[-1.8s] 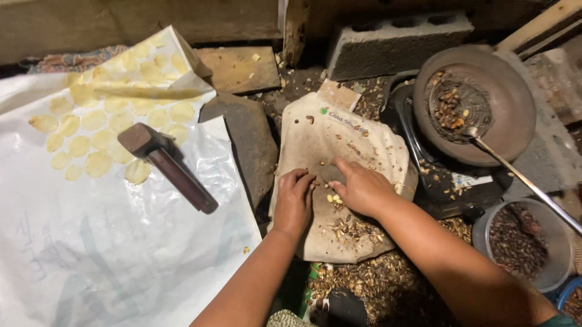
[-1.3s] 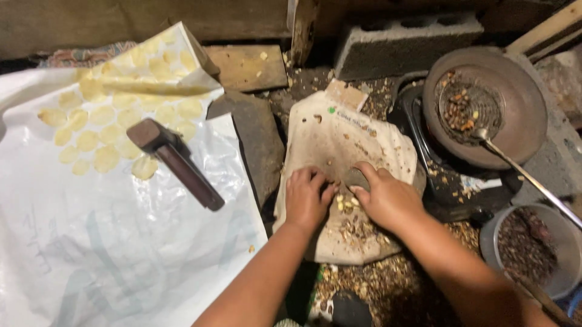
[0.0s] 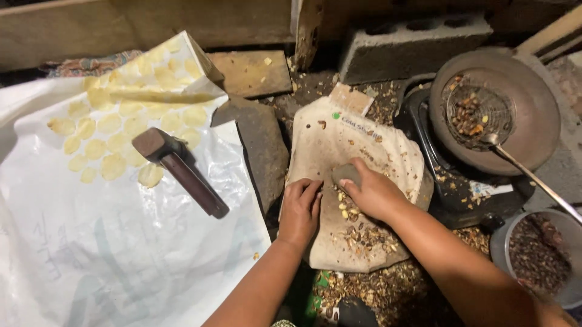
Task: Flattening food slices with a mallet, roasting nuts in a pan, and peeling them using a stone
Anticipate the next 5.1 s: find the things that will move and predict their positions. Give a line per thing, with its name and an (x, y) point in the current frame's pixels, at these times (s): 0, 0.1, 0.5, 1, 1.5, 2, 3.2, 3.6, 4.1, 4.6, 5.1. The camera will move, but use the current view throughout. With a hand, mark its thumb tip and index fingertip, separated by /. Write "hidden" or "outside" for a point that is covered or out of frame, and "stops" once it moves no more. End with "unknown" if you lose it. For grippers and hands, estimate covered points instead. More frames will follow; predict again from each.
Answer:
round grey stone: (345, 174) (343, 172) (346, 178) (346, 177) (329, 190) (336, 184) (349, 208) (339, 228) (396, 180) (400, 182) (400, 182)
left hand: (321, 194)/(321, 182) (321, 191)/(320, 183) (332, 192)/(326, 185) (320, 193)/(319, 188) (317, 193)/(316, 182) (321, 192)/(318, 178) (348, 251)/(310, 199) (348, 253)/(309, 204) (336, 246)/(311, 206) (309, 232)/(308, 209) (321, 200)/(331, 193)
right hand: (348, 186)/(349, 165) (345, 186)/(345, 166) (347, 194)/(349, 171) (341, 188)/(346, 168) (334, 202)/(329, 179) (337, 196)/(341, 177) (351, 222)/(345, 197) (345, 247)/(336, 227) (384, 219)/(380, 200) (339, 244)/(344, 237) (352, 181)/(351, 175)

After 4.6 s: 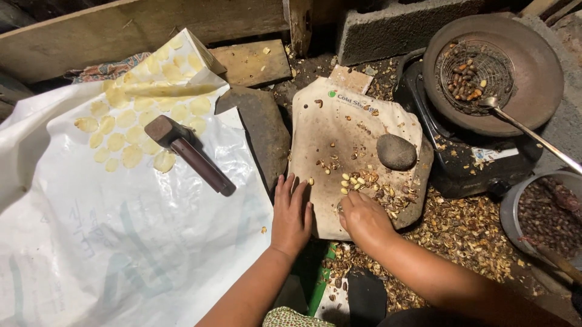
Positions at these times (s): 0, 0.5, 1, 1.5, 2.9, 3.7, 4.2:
handful of peeled pale nuts: (351, 183) (351, 183) (351, 183) (351, 183) (351, 183) (332, 186) (322, 194)
left hand: (310, 202)/(307, 181) (321, 174)/(330, 166) (321, 163)/(321, 156) (328, 149)/(332, 133) (330, 181)/(333, 179) (327, 179)/(329, 179) (322, 174)/(324, 187)
right hand: (343, 215)/(347, 209) (350, 153)/(349, 148) (362, 183)/(362, 177) (367, 180)/(364, 174) (375, 188)/(372, 187) (378, 188)/(373, 182) (363, 204)/(354, 195)

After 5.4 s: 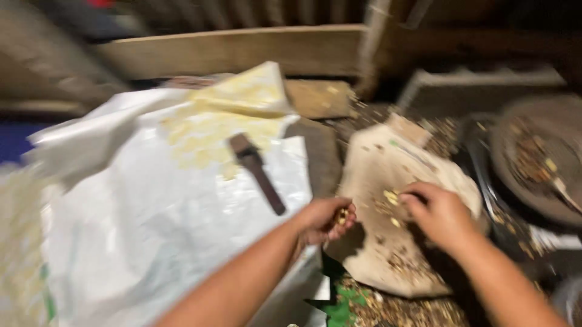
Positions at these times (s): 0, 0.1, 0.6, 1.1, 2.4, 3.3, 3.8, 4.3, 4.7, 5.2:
mallet with dark brown handle: (255, 169) (255, 169) (252, 169) (219, 183) (183, 154) (202, 170) (167, 138) (161, 154) (184, 190) (181, 181)
handful of peeled pale nuts: (342, 216) (289, 194) hidden hidden hidden (161, 189) (184, 183) hidden hidden hidden
left hand: (346, 201)/(348, 209) (295, 180)/(298, 188) (184, 180)/(190, 175) (183, 187)/(182, 183) (191, 184)/(187, 183) (163, 192)/(162, 188) (182, 189)/(179, 184) (165, 193)/(164, 179) (153, 186)/(155, 183) (145, 194)/(145, 190)
right hand: (404, 201)/(402, 194) (373, 175)/(369, 166) (236, 171)/(260, 163) (206, 186)/(227, 180) (171, 168)/(178, 179) (189, 182)/(209, 174) (153, 159)/(159, 153) (150, 165)/(166, 166) (177, 198)/(195, 187) (173, 189)/(192, 176)

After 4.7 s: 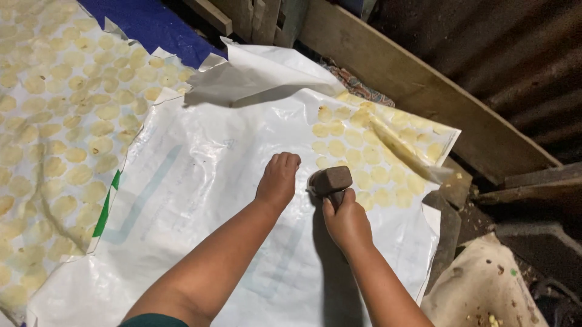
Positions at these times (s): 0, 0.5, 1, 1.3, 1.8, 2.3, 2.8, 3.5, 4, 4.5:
mallet with dark brown handle: (334, 193) (335, 182) (350, 166) (373, 135) (369, 142) (330, 161) (326, 153) (382, 260) (390, 256) (390, 256)
left hand: (299, 165)/(302, 163) (292, 170)/(292, 164) (300, 165)/(299, 163) (298, 164)/(297, 163) (296, 170)/(303, 150) (283, 164)/(289, 148) (282, 164)/(290, 149) (303, 166)/(292, 139) (295, 155)/(284, 130) (317, 297)/(322, 266)
right hand: (329, 199)/(345, 198) (329, 187)/(346, 184) (336, 170)/(353, 177) (350, 143)/(360, 147) (357, 143)/(367, 152) (320, 169)/(336, 172) (321, 162)/(338, 163) (373, 268)/(386, 269) (441, 303)/(441, 299) outside

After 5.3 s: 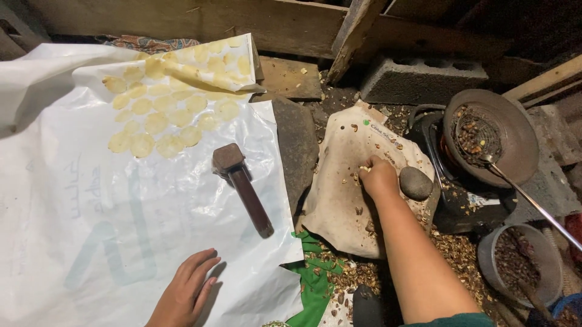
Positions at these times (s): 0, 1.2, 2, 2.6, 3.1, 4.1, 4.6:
mallet with dark brown handle: (241, 184) (241, 184) (275, 142) (260, 112) (273, 93) (259, 110) (241, 138)
handful of peeled pale nuts: (365, 168) (184, 222) (223, 131) hidden hidden hidden hidden
left hand: (215, 281)/(219, 262) (183, 216)/(204, 198) (227, 133)/(231, 134) (201, 130)/(203, 129) (243, 128)/(242, 110) (227, 141)/(225, 140) (189, 144)/(188, 140)
right hand: (364, 173)/(368, 169) (257, 181)/(263, 169) (271, 148)/(283, 150) (253, 117)/(273, 118) (259, 96)/(277, 108) (240, 113)/(266, 116) (230, 145)/(253, 138)

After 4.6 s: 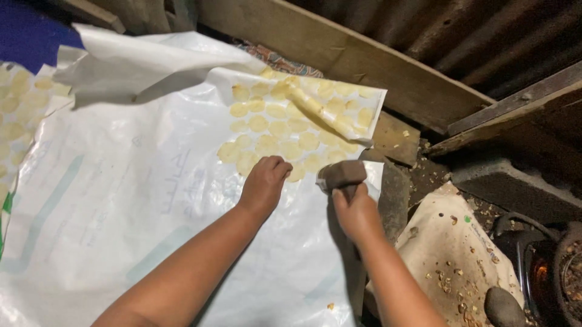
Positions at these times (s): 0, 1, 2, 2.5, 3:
mallet with dark brown handle: (345, 186) (387, 185) (329, 226) stops
left hand: (288, 170)/(289, 166) (292, 162)/(280, 133) unknown
right hand: (333, 190)/(351, 188) (381, 177)/(383, 190) (441, 290)/(454, 268) outside outside

